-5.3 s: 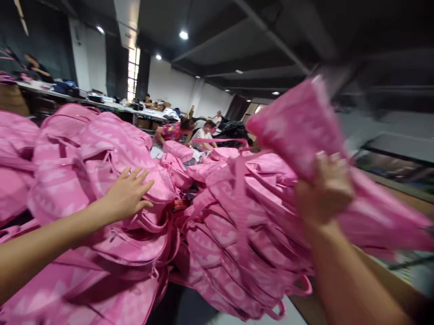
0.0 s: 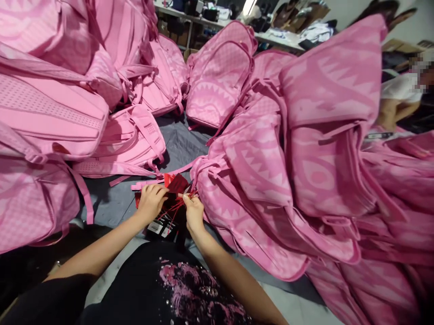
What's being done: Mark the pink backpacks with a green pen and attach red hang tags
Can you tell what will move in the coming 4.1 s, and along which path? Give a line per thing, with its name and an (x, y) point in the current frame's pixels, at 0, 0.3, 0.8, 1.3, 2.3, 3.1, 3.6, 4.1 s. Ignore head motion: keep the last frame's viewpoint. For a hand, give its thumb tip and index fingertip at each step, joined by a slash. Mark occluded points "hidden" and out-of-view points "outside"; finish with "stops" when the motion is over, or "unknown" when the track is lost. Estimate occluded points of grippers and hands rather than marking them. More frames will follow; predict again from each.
bunch of red hang tags: (166, 209) (167, 193) (163, 190) (160, 196) stops
red hang tag: hidden hidden hidden (223, 308) (190, 261) (217, 258) hidden hidden
left hand: (166, 197)/(169, 192) (169, 203)/(173, 205) (152, 201)/(149, 205) (173, 211)/(176, 206) (215, 261)/(217, 260) (233, 247)/(229, 241) (242, 243)/(236, 236) unknown
right hand: (184, 194)/(182, 194) (181, 191)/(181, 192) (182, 187)/(180, 188) (207, 236)/(208, 235) (261, 266)/(257, 266) (263, 267)/(265, 272) (264, 271)/(263, 272) (265, 271)/(262, 270)

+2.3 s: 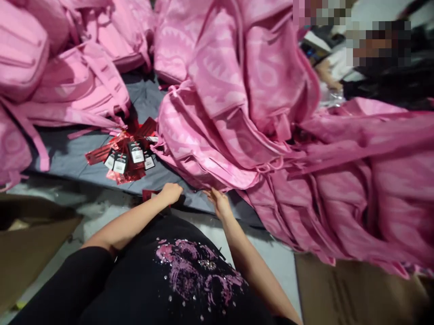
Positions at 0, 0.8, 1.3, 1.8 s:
red hang tag: (155, 196) (181, 195) hidden hidden
left hand: (177, 193)/(179, 194) (193, 183)/(192, 181) (201, 179)/(198, 177) unknown

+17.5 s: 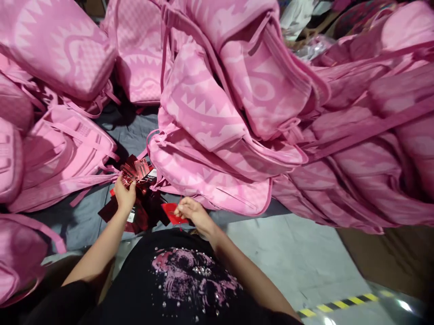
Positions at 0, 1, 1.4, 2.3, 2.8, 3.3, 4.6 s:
bunch of red hang tags: (138, 194) (139, 198) (139, 198) (131, 199) (131, 197) (138, 199) (141, 206)
red hang tag: (174, 213) (193, 236) (175, 211) (172, 207) stops
red hang tag: hidden hidden hidden (149, 218) (167, 219) (176, 231) (201, 237)
left hand: (134, 183)/(121, 175) (133, 204)/(134, 200) (133, 188)/(128, 182) (121, 193)/(122, 192) (122, 191)/(122, 191) (136, 186)/(136, 186) (202, 227)/(199, 219)
right hand: (173, 204)/(178, 208) (192, 228)/(192, 226) (156, 213)/(162, 214) (148, 196)/(151, 197) (156, 219)/(156, 217) (164, 219)/(168, 222) (216, 229)/(210, 231)

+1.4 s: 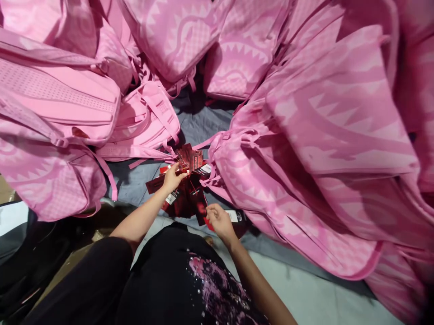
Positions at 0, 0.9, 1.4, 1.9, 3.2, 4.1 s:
bunch of red hang tags: (184, 185) (179, 183) (178, 182) (184, 186) (188, 194) (188, 194)
red hang tag: hidden (192, 209) (205, 217) (212, 234) (252, 260) (299, 303)
left hand: (185, 174)/(182, 166) (175, 175)/(175, 173) (176, 173)/(175, 172) (190, 173)/(189, 173) (259, 250)/(252, 238) (336, 307)/(310, 290)
right hand: (205, 208)/(207, 212) (198, 188)/(199, 190) (193, 212)/(195, 210) (202, 216)/(206, 221) (279, 263)/(265, 259) (342, 312)/(316, 296)

